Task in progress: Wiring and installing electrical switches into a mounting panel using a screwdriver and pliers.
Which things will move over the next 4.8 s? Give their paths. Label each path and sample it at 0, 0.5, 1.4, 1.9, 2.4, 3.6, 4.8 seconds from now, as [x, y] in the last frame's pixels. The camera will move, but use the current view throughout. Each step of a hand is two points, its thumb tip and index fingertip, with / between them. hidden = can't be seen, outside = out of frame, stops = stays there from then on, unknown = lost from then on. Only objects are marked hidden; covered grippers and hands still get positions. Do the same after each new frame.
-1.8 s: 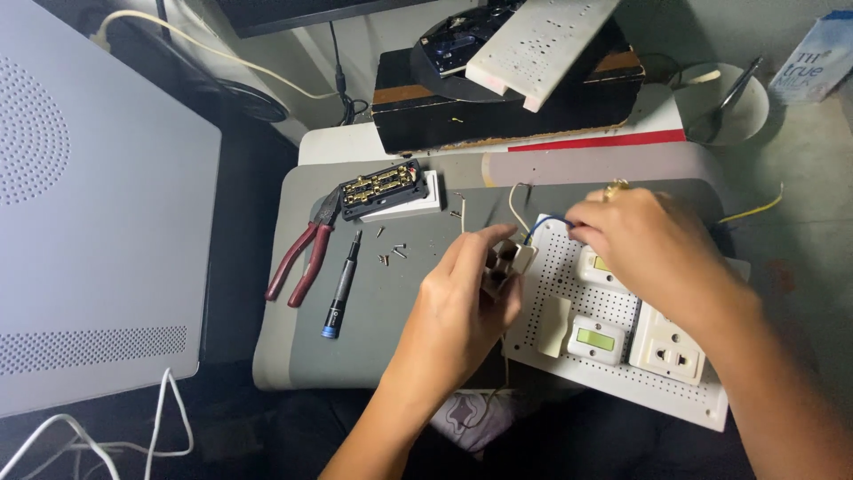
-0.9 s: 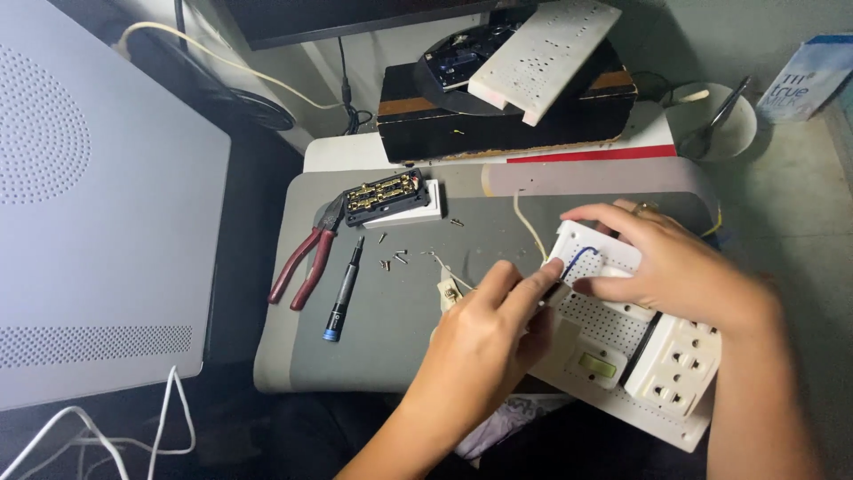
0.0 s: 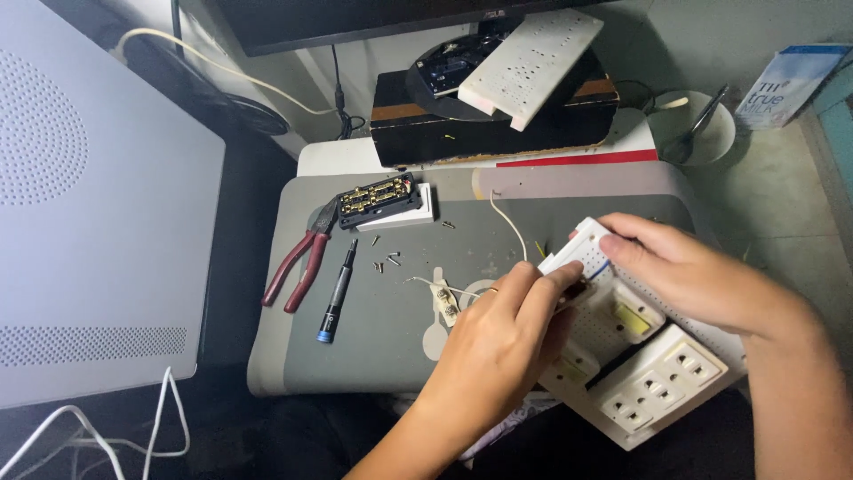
white perforated switch panel: [634, 333] [631, 343] [598, 337] [612, 333] [623, 331] stops
cream fuse holder base: [570, 289] [593, 288] [605, 275] stops
white wire: [453, 289] [458, 287] [512, 341] [557, 324] [536, 309] [534, 309] [591, 358]
left hand: [563, 312]/[573, 267] [581, 312]/[583, 282] [456, 356]/[460, 353] [563, 282]/[557, 279] [566, 277]/[555, 280] [572, 275]/[558, 273] [574, 301]/[556, 310]
right hand: [605, 239]/[593, 219] [598, 299]/[582, 275] [608, 264]/[590, 268] [613, 265]/[596, 272] [614, 264]/[596, 270] [608, 264]/[596, 273] [611, 262]/[604, 267]

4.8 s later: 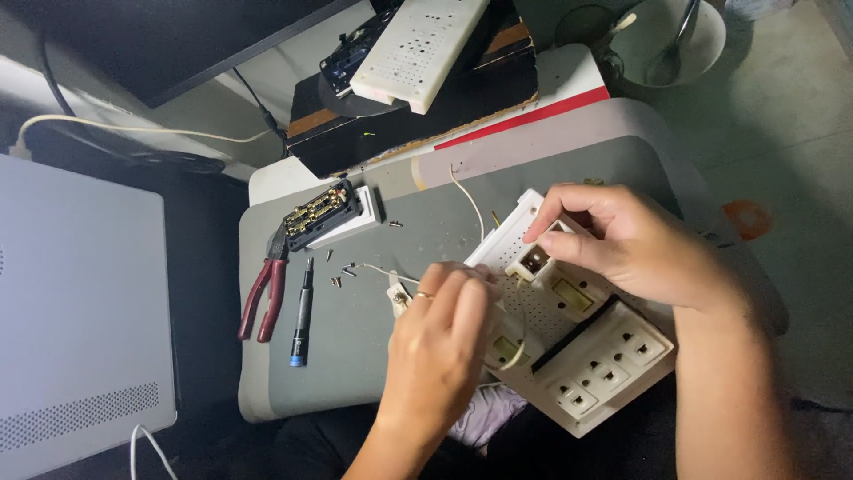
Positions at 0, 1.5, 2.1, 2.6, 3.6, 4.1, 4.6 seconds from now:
white perforated switch panel: [562, 315] [476, 416] [513, 393] [478, 373] [496, 343] [476, 354] [471, 345]
cream fuse holder base: [538, 257] [518, 381] [551, 343] [502, 328] [505, 287] [486, 307] [471, 311]
white wire: [513, 357] outside [374, 402] [277, 303] stops
left hand: [494, 294]/[478, 307] [458, 393]/[473, 384] [319, 353]/[309, 366] [437, 441]/[415, 374] [457, 347]/[424, 301] [440, 371]/[406, 312] [427, 341]/[404, 314]
right hand: [534, 242]/[534, 247] [514, 375]/[531, 350] [556, 336]/[576, 301] [511, 333]/[532, 313] [521, 295]/[507, 250] [531, 288]/[551, 273] [514, 310]/[521, 251]

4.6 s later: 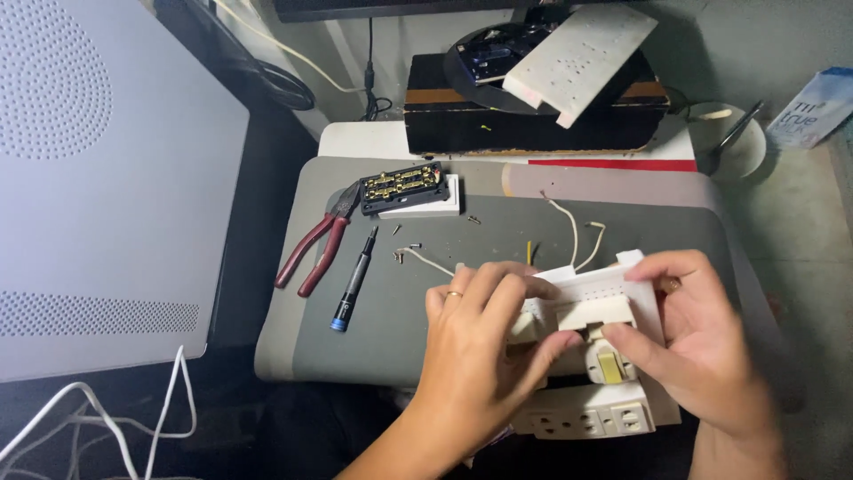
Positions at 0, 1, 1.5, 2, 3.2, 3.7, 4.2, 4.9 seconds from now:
white perforated switch panel: [586, 349] [591, 344] [584, 346] [582, 344] [601, 349] [608, 348] [599, 348] [598, 349]
cream fuse holder base: [594, 317] [588, 308] [591, 306] [594, 305] [627, 284] [634, 286] [627, 288] [625, 289]
black screwdriver with blue cap: [355, 280] [355, 280] [355, 280] [355, 280] [324, 239] [331, 205] [347, 197] [373, 208]
left hand: [575, 333]/[548, 302] [570, 327]/[560, 308] [576, 323]/[563, 305] [568, 332]/[560, 289] [331, 245]/[339, 225] [344, 223]/[333, 207] [349, 201]/[337, 194] [379, 213]/[361, 198]
right hand: [613, 328]/[638, 277] [618, 316]/[601, 299] [616, 317]/[610, 297] [600, 314]/[601, 291] [635, 288]/[635, 265] [639, 294]/[641, 261] [633, 295]/[634, 267] [630, 296]/[635, 267]

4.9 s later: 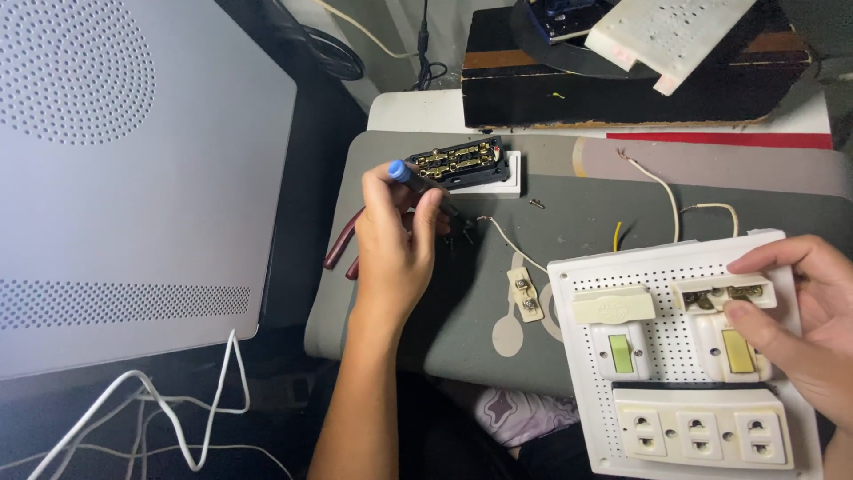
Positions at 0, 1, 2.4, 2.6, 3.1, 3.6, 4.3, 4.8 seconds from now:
white perforated switch panel: [680, 360] [682, 364] [684, 376] [684, 376] [685, 377] stops
cream fuse holder base: [722, 293] [723, 310] [720, 332] [719, 331] [720, 334] [723, 336] [717, 355] [715, 356]
black screwdriver with blue cap: [426, 193] [420, 203] [634, 348] [634, 348] [637, 361] [654, 383] [672, 383] [669, 399]
left hand: [434, 197]/[414, 180] [405, 197]/[389, 185] [634, 362]/[610, 342] [635, 360]/[613, 342] [650, 373]/[626, 359] [665, 401]/[649, 383] [697, 413]/[664, 395] [675, 438]/[675, 421]
right hand: [728, 302]/[739, 268] [728, 319]/[730, 288] [725, 341]/[723, 317] [727, 342]/[723, 316] [725, 346]/[725, 318] [728, 346]/[725, 322] [722, 369]/[729, 343] [719, 369]/[727, 343]

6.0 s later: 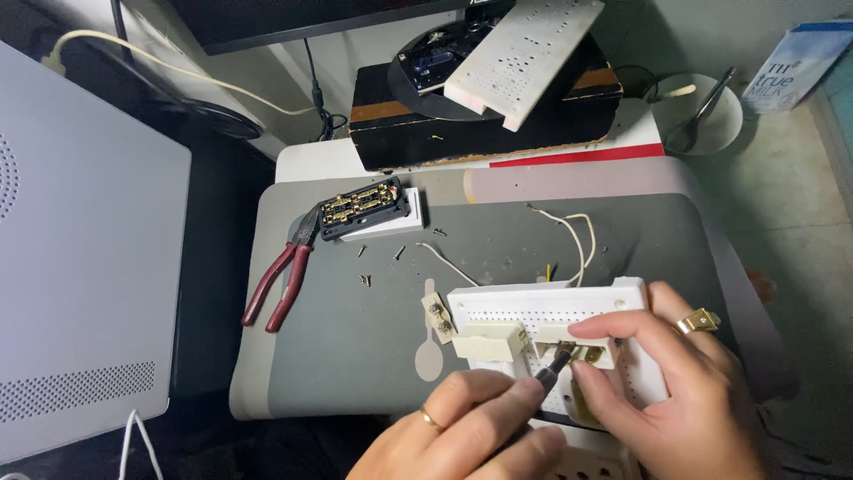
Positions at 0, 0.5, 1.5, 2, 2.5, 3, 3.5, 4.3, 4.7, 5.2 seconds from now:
white perforated switch panel: [554, 376] [553, 376] [556, 376] [553, 378] [554, 377] [554, 377] [555, 377] [555, 379] [592, 359] [536, 368]
cream fuse holder base: [574, 348] [573, 348] [574, 346] [570, 350] [573, 350] [571, 352] [570, 352] [574, 352] [606, 286] [543, 292]
cream fuse cover: [439, 317] [439, 317] [439, 317] [439, 317] [439, 317] [439, 317] [439, 317] [439, 317] [439, 317] [397, 287]
left hand: [536, 443]/[555, 421] [544, 435]/[555, 407] [553, 444]/[590, 414] [554, 462]/[575, 406] [560, 462]/[579, 414] [563, 429]/[551, 386] [530, 460]/[559, 413] [553, 455]/[580, 444] [401, 330]/[430, 297] [399, 303]/[384, 299]
right hand: [583, 357]/[579, 337] [582, 357]/[577, 336] [583, 357]/[578, 336] [584, 365]/[575, 340] [580, 362]/[577, 336] [586, 361]/[577, 339] [583, 357]/[576, 336] [589, 371]/[594, 335] [620, 296]/[614, 265] [552, 305]/[549, 270]

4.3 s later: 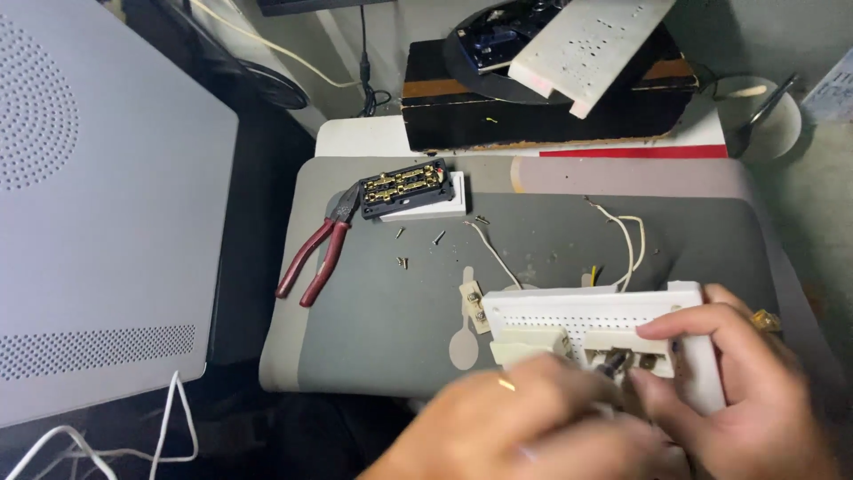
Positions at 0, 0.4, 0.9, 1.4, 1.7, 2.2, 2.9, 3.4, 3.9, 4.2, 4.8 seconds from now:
white perforated switch panel: [602, 380] [634, 363] [577, 367] [536, 369] [536, 367] [533, 367] [536, 366] [532, 362] [540, 361] stops
cream fuse holder base: [629, 355] [656, 290] [592, 290] hidden hidden hidden [565, 289] [565, 289] [565, 289] hidden hidden
cream fuse cover: [476, 307] [476, 307] [447, 271] [559, 285] [559, 293] [552, 298] [557, 308] [540, 306] [554, 296] [556, 294] [555, 284]
black screwdriver with blue cap: [602, 373] hidden hidden hidden [410, 336] stops
left hand: [640, 460]/[665, 451] [441, 317]/[473, 286] [447, 288]/[432, 284] [545, 304]/[554, 286] [528, 303]/[539, 276] [544, 312]/[529, 293] [529, 299]/[532, 296] [533, 322]/[543, 288] [539, 300]/[507, 310] [534, 294]/[519, 305] [542, 292]/[526, 279]
right hand: [638, 375]/[646, 339] [668, 302]/[664, 269] [596, 305]/[596, 269] [589, 275]/[546, 276] [580, 282]/[551, 283] [572, 292]/[550, 287] [557, 325]/[549, 281] [558, 297]/[549, 275] [574, 315]/[568, 281] [575, 312]/[560, 280] [578, 277]/[561, 261]

